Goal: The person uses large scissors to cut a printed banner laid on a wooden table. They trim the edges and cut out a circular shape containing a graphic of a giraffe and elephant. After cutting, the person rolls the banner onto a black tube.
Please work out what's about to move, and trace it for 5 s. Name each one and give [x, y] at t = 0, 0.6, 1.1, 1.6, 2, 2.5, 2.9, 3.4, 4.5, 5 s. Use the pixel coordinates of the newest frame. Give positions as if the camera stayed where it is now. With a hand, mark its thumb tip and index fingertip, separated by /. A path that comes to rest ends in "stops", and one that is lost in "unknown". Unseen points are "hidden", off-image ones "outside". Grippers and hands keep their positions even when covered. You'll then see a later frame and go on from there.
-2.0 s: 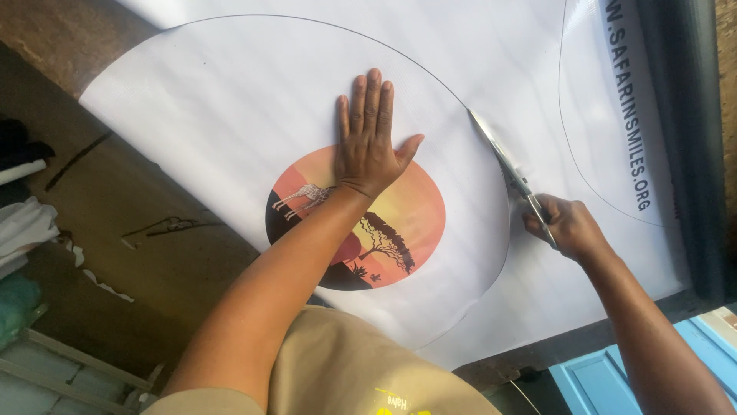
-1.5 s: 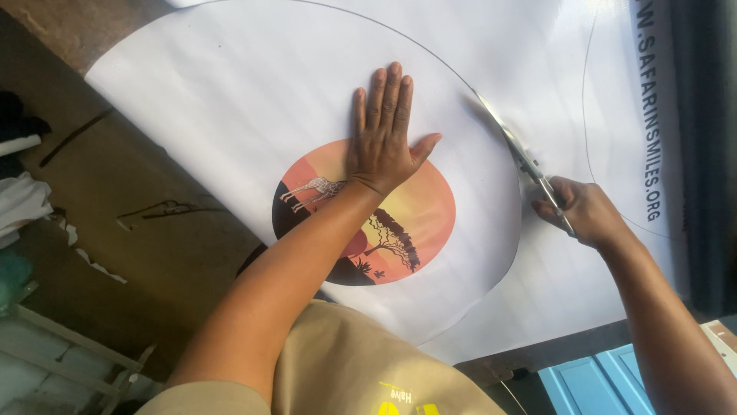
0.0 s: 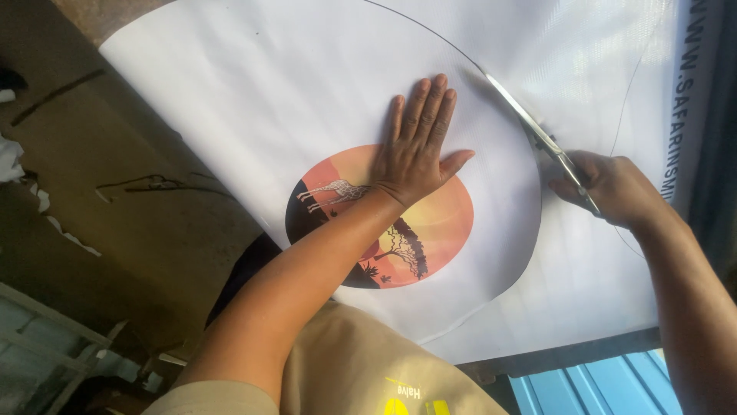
large metal scissors: [549, 145] [545, 133] [543, 118] [541, 102] [533, 90] [524, 78] [531, 75] [535, 75] [511, 43] [514, 33]
left hand: [474, 149]/[450, 92] [476, 153]/[453, 95] [477, 154]/[455, 98] [477, 155]/[459, 100] [473, 152]/[456, 100] [417, 74]/[378, 24] [414, 75]/[376, 25] [413, 74]/[375, 26] [417, 78]/[375, 30] [415, 80]/[373, 33]
right hand: [555, 185]/[556, 181] [555, 178]/[553, 177] [574, 154]/[573, 168] [552, 141]/[558, 147] [593, 139]/[573, 148] [558, 110]/[575, 127] [558, 114]/[575, 117] [569, 112]/[576, 111] [534, 72]/[555, 77] [534, 56]/[564, 55]

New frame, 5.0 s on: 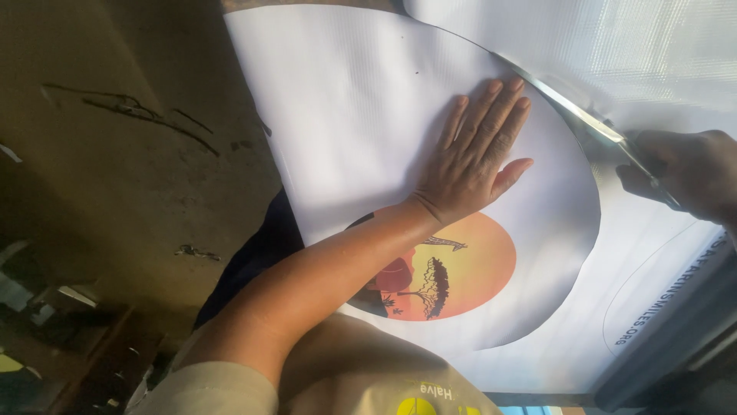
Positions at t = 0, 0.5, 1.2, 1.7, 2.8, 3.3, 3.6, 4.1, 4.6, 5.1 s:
large metal scissors: [602, 129] [604, 117] [603, 115] [606, 105] [643, 252] [523, 315] [420, 315] stops
round safari-print banner piece with dark back: [397, 202] [397, 202] [397, 202] [397, 202] [397, 202] [383, 230] [406, 215] [359, 210] [327, 250] [352, 230]
left hand: [535, 156]/[525, 102] [532, 159]/[528, 109] [483, 117]/[475, 72] [489, 114]/[480, 69] [502, 106]/[493, 40] [434, 45]/outside [446, 29]/outside outside [190, 18]/outside [170, 68]/[157, 26]
right hand: [629, 168]/[659, 182] [627, 147]/[653, 159] [623, 149]/[625, 143] [635, 138]/[658, 140] [600, 287]/[622, 305] [479, 353]/[496, 353] [406, 332]/[414, 337] [381, 328]/[376, 335] [277, 325]/[299, 330] [254, 291]/[282, 297]

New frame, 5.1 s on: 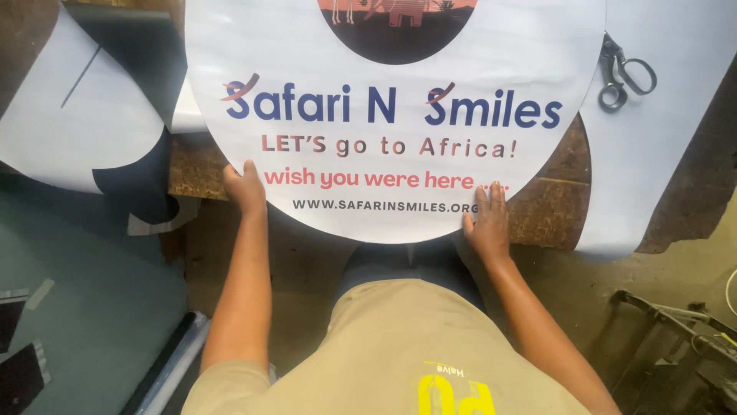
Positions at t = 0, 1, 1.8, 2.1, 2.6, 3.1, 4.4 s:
round safari-print banner piece with dark back: [394, 81] [460, 110] [313, 115] [292, 113] [302, 115] [298, 111] [356, 119]
left hand: [256, 163]/[240, 164] [465, 168]/[449, 145] [307, 168]/[281, 158] [284, 156]/[258, 143] [299, 142]/[279, 126] [290, 145]/[287, 135] [351, 132]/[345, 128]
right hand: [466, 215]/[479, 188] [482, 235]/[489, 206] [373, 214]/[369, 188] [341, 208]/[338, 181] [344, 213]/[342, 184] [352, 217]/[349, 188] [387, 210]/[384, 184]

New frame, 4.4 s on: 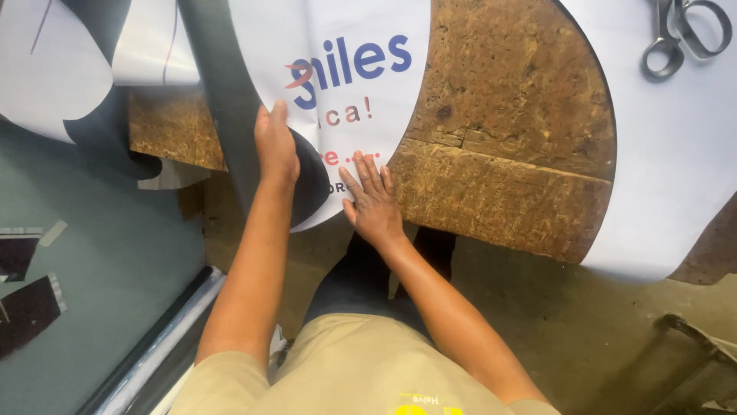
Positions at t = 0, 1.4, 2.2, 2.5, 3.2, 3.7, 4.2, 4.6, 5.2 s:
round safari-print banner piece with dark back: [305, 81] [326, 66] [329, 55] [334, 55] [339, 57] [339, 57] [335, 58] [341, 54] [346, 45]
left hand: [284, 98]/[282, 92] [366, 73]/[363, 66] [362, 71]/[362, 72] [393, 66]/[389, 60] [411, 79]/[419, 42] [417, 77]/[424, 42] [400, 65]/[405, 68] [401, 58]/[394, 52] [404, 53]/[390, 45]
right hand: [343, 201]/[340, 169] [357, 196]/[364, 186] [360, 193]/[366, 183] [367, 190]/[373, 191] [367, 188]/[370, 162] [369, 190]/[371, 163] [369, 195]/[374, 187] [366, 194]/[370, 170] [369, 190]/[374, 177]

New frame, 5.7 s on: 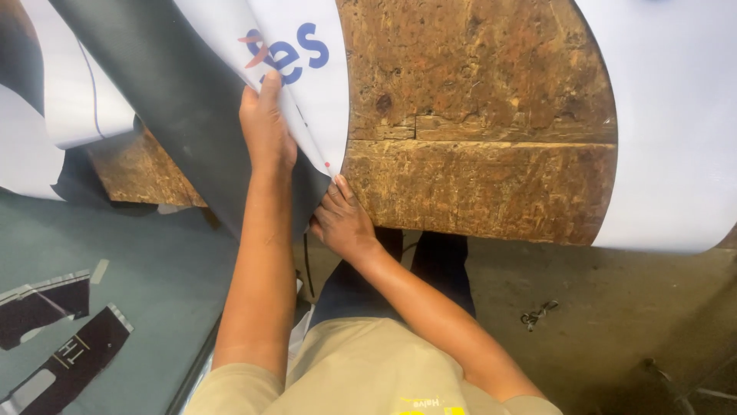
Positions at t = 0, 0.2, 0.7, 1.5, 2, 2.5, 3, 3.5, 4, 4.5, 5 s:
round safari-print banner piece with dark back: [225, 75] [221, 72] [220, 75] [220, 97] [216, 109] [213, 110] [205, 119] [152, 138] [157, 150] [117, 171] [94, 169]
left hand: [272, 73]/[272, 61] [261, 80]/[270, 73] [271, 73]/[279, 75] [343, 92]/[311, 62] [330, 93]/[319, 67] [331, 92]/[328, 68] [328, 99]/[323, 71] [254, 116]/[243, 78] [217, 257]/[195, 227] [130, 282]/[138, 268] [107, 262]/[112, 256]
right hand: [314, 217]/[320, 212] [314, 215]/[322, 211] [312, 215]/[314, 202] [303, 224]/[299, 194] [308, 222]/[304, 197] [304, 223]/[300, 202] [298, 221]/[292, 202] [227, 147]/[219, 110] [176, 131]/[165, 93] [144, 147]/[140, 107] [132, 156]/[126, 120]

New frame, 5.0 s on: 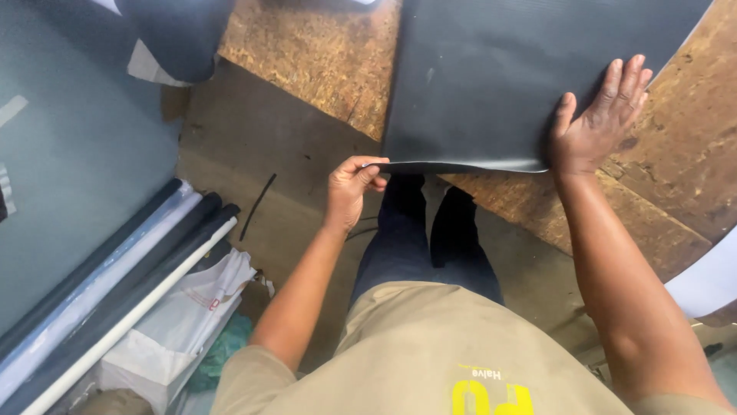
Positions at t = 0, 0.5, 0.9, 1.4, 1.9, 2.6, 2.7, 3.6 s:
large metal scissors: outside outside outside outside [680, 331] [656, 326] [656, 328] outside
round safari-print banner piece with dark back: [507, 75] [513, 69] [576, 78] outside outside outside outside outside
left hand: [378, 168]/[382, 164] [367, 165]/[369, 164] [443, 201]/[445, 201] [607, 312]/[608, 315] outside outside outside outside
right hand: [572, 94]/[618, 62] [575, 95]/[622, 64] outside outside outside outside outside outside

